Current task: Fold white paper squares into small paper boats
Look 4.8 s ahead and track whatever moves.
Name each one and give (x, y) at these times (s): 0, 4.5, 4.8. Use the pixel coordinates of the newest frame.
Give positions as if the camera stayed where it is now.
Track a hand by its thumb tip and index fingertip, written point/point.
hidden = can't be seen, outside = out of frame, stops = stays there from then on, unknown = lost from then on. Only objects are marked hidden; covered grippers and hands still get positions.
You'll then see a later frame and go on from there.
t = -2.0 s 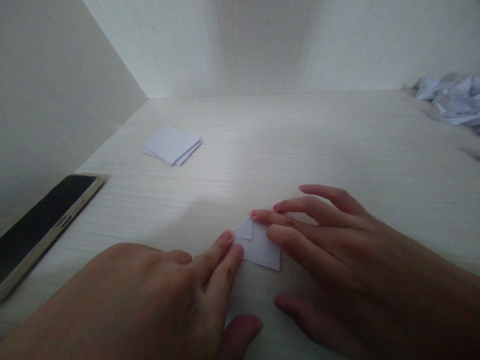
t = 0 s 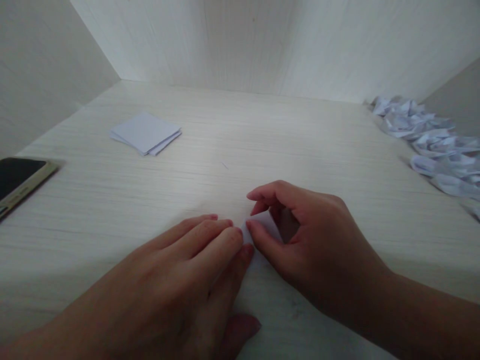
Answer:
partly folded white paper boat: (254, 237) (253, 246) (252, 247)
right hand: (258, 216)/(247, 203) (300, 293)/(299, 309) (301, 314)/(306, 315)

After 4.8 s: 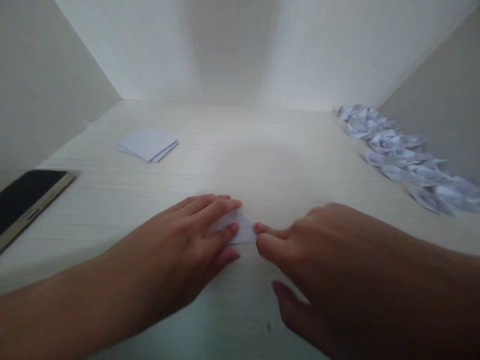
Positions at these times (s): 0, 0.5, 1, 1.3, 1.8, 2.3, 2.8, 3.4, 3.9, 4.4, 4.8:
partly folded white paper boat: (238, 227) (239, 232) (243, 246) (251, 221) (258, 215) (251, 213) (246, 223) (242, 224) (248, 221) (249, 225) (252, 227)
left hand: (231, 245)/(240, 231) (239, 222)/(232, 221) (241, 262)/(228, 238) (258, 229)/(232, 200) (270, 238)/(260, 185) (256, 227)/(237, 194) (259, 246)/(252, 215) (252, 237)/(253, 213) (254, 233)/(241, 196) (253, 237)/(245, 174) (251, 236)/(247, 184)
right hand: (275, 271)/(277, 270) (252, 271)/(254, 244) (253, 250)/(258, 227) (263, 239)/(274, 213) (271, 225)/(273, 212) (266, 216)/(262, 198) (261, 220)/(254, 218) (254, 222)/(251, 222) (257, 229)/(286, 208) (253, 223)/(272, 218) (256, 229)/(281, 222)

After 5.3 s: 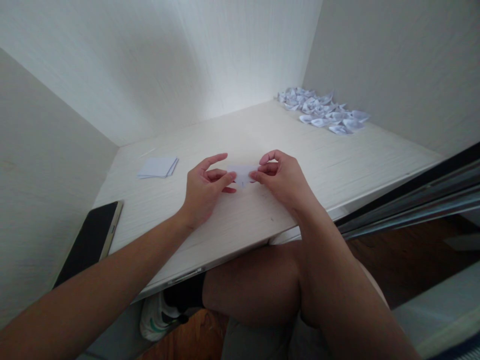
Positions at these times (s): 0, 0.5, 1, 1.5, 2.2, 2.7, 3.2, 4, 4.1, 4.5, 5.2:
left hand: (239, 173)/(228, 155) (233, 168)/(221, 157) (244, 174)/(236, 168) (246, 178)/(237, 167) (248, 174)/(241, 172) (247, 173)/(241, 171) (243, 174)/(236, 171) (239, 171)/(232, 161) (240, 170)/(231, 160) (242, 173)/(235, 160) (241, 172)/(235, 163)
right hand: (249, 174)/(261, 164) (252, 170)/(260, 169) (249, 170)/(245, 168) (245, 173)/(243, 167) (242, 173)/(243, 176) (242, 173)/(246, 174) (243, 174)/(251, 170) (243, 176)/(247, 173) (242, 178)/(244, 176) (242, 179)/(241, 185) (241, 176)/(241, 186)

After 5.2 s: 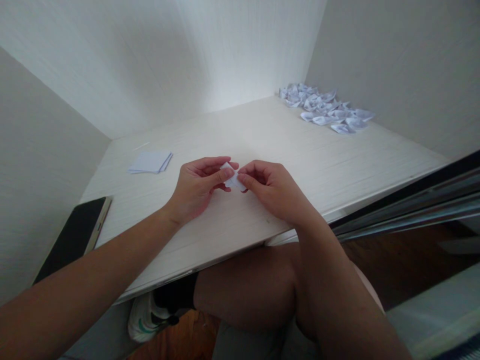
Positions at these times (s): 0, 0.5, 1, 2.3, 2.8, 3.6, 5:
partly folded white paper boat: (233, 178) (233, 179) (229, 176) (238, 172) (249, 175) stops
left hand: (236, 170)/(231, 159) (238, 169)/(230, 158) (227, 162)/(221, 151) (232, 166)/(230, 170) (240, 174)/(243, 174) (249, 184)/(251, 177) (237, 183)/(249, 169)
right hand: (237, 174)/(237, 184) (235, 172)/(238, 186) (239, 176)/(240, 187) (240, 170)/(245, 171) (244, 181)/(246, 169) (244, 184)/(242, 169) (245, 185)/(237, 162)

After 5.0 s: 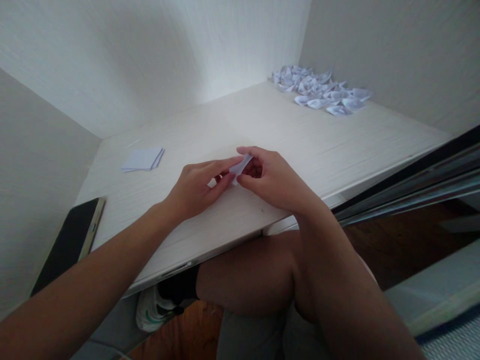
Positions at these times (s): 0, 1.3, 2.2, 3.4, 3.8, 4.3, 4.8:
partly folded white paper boat: (241, 166) (245, 181) (245, 187) (242, 183) (241, 185) (242, 173) (236, 166)
left hand: (229, 175)/(241, 160) (237, 189)/(237, 175) (239, 195)/(238, 199) (235, 190)/(230, 178) (236, 192)/(229, 189) (236, 184)/(235, 181) (228, 170)/(224, 172)
right hand: (237, 176)/(229, 153) (250, 179)/(252, 171) (254, 188)/(256, 185) (251, 184)/(253, 179) (250, 185)/(249, 178) (250, 176)/(257, 167) (242, 173)/(251, 172)

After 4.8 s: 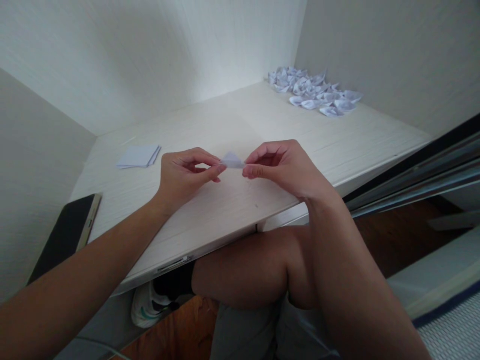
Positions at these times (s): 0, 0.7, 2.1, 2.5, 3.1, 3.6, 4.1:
partly folded white paper boat: (233, 162) (222, 162) (225, 160) (226, 160) (227, 162) stops
left hand: (225, 166)/(221, 168) (219, 154)/(208, 147) (225, 156)/(219, 158) (226, 157)/(221, 158) (225, 156)/(220, 156) (226, 157)/(220, 159) (227, 163)/(224, 160)
right hand: (238, 168)/(247, 167) (225, 172)/(220, 157) (223, 162)/(226, 174) (224, 161)/(225, 170) (220, 161)/(226, 172) (222, 163)/(227, 174) (221, 166)/(228, 178)

